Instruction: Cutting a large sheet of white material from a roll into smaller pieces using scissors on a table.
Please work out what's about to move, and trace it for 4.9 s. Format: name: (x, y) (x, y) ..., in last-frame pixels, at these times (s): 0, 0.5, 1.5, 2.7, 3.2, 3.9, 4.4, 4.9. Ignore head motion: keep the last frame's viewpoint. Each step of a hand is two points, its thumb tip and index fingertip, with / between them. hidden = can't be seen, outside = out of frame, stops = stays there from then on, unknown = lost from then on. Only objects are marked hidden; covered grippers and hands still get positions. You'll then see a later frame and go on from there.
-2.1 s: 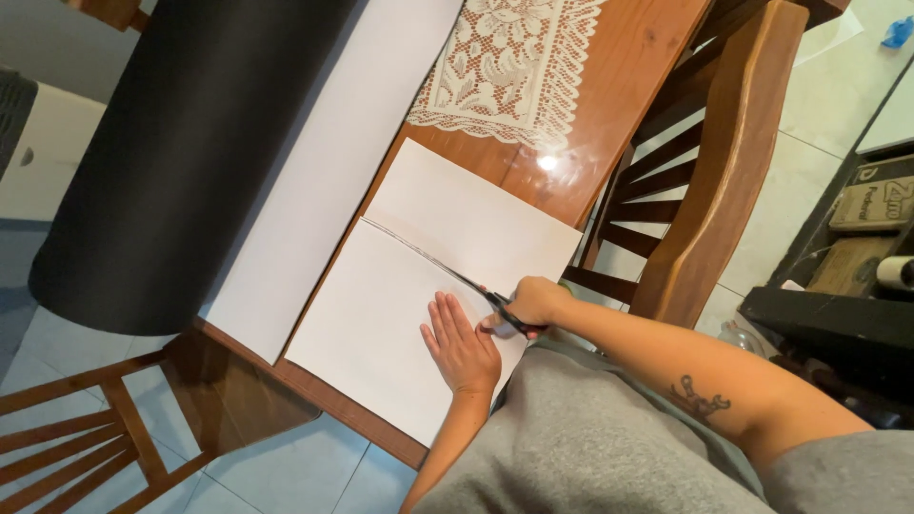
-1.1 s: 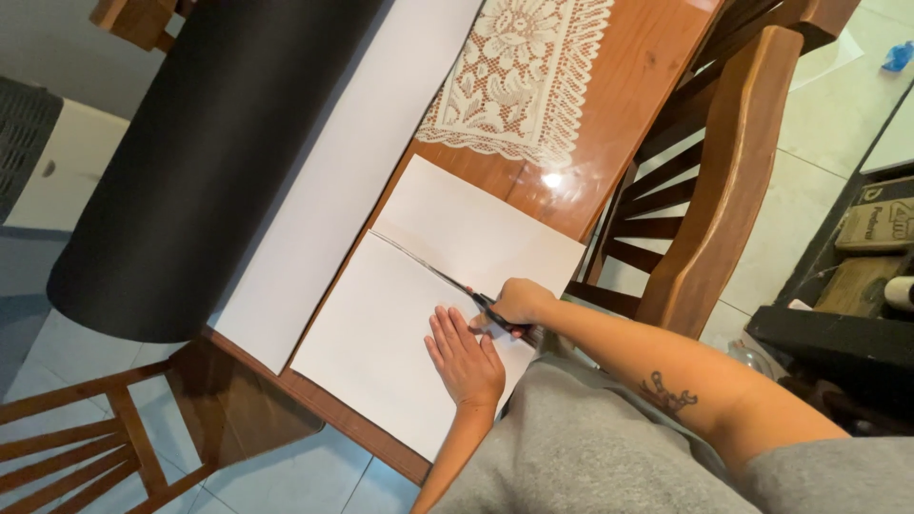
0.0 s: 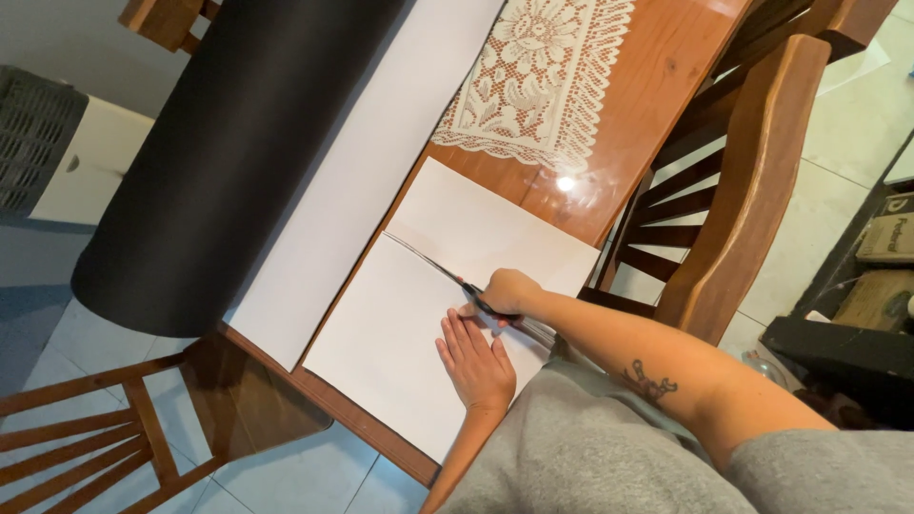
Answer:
black and red scissors: (471, 291) (458, 283) (434, 268) (416, 253) (511, 203) (503, 295) (492, 279) (484, 293)
stack of wide white sheets: (407, 340) (407, 340) (407, 340) (407, 340) (407, 340) (407, 340) (405, 377) (396, 384)
narrower white cut sheets: (493, 237) (493, 237) (493, 237) (493, 237) (493, 237) (433, 227) (464, 326) (450, 332)
left hand: (496, 339)/(466, 317) (497, 340)/(465, 317) (497, 341)/(466, 315) (498, 341)/(467, 315) (501, 336)/(471, 309) (461, 325)/(447, 305) (438, 386)/(419, 389) (434, 383)/(420, 382)
right hand: (479, 302)/(491, 320) (461, 294)/(479, 313) (438, 277)/(457, 297) (424, 263)/(440, 282) (531, 224)/(538, 200) (532, 299)/(509, 282) (497, 317)/(510, 300) (493, 324)/(502, 307)

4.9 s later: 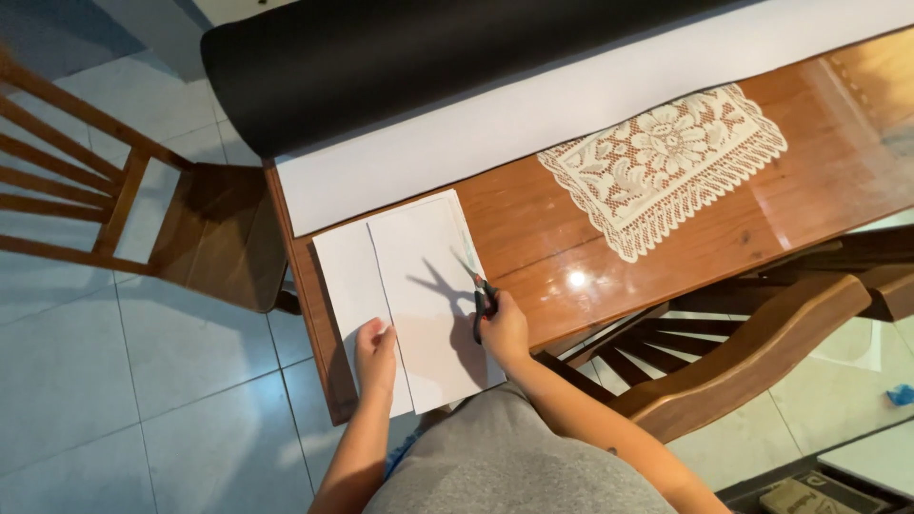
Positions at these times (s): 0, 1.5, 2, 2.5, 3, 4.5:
black and red scissors: (481, 290) (547, 242) (546, 239) (553, 242) stops
stack of wide white sheets: (360, 306) (370, 302) (387, 298) stops
narrower white cut sheets: (431, 300) (428, 294) (439, 282) (442, 280) (429, 276) (425, 275)
left hand: (389, 327)/(377, 321) (357, 343)/(348, 335) (463, 388)/(460, 331) (461, 343)/(456, 320) (460, 303)/(434, 304) (469, 317)/(434, 306)
right hand: (472, 317)/(487, 310) (570, 259)/(572, 248) (572, 251)/(572, 246) (486, 291)/(496, 288) (468, 291)/(463, 306) (460, 302)/(464, 296)

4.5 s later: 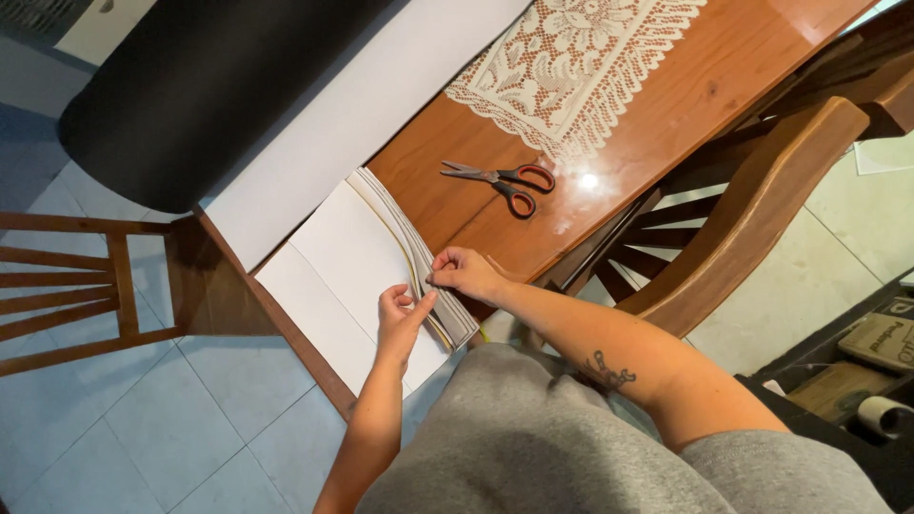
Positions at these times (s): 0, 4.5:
stack of wide white sheets: (328, 304) outside
narrower white cut sheets: (376, 268) outside
left hand: (435, 293)/(404, 291) outside
right hand: (426, 279)/(432, 270) outside

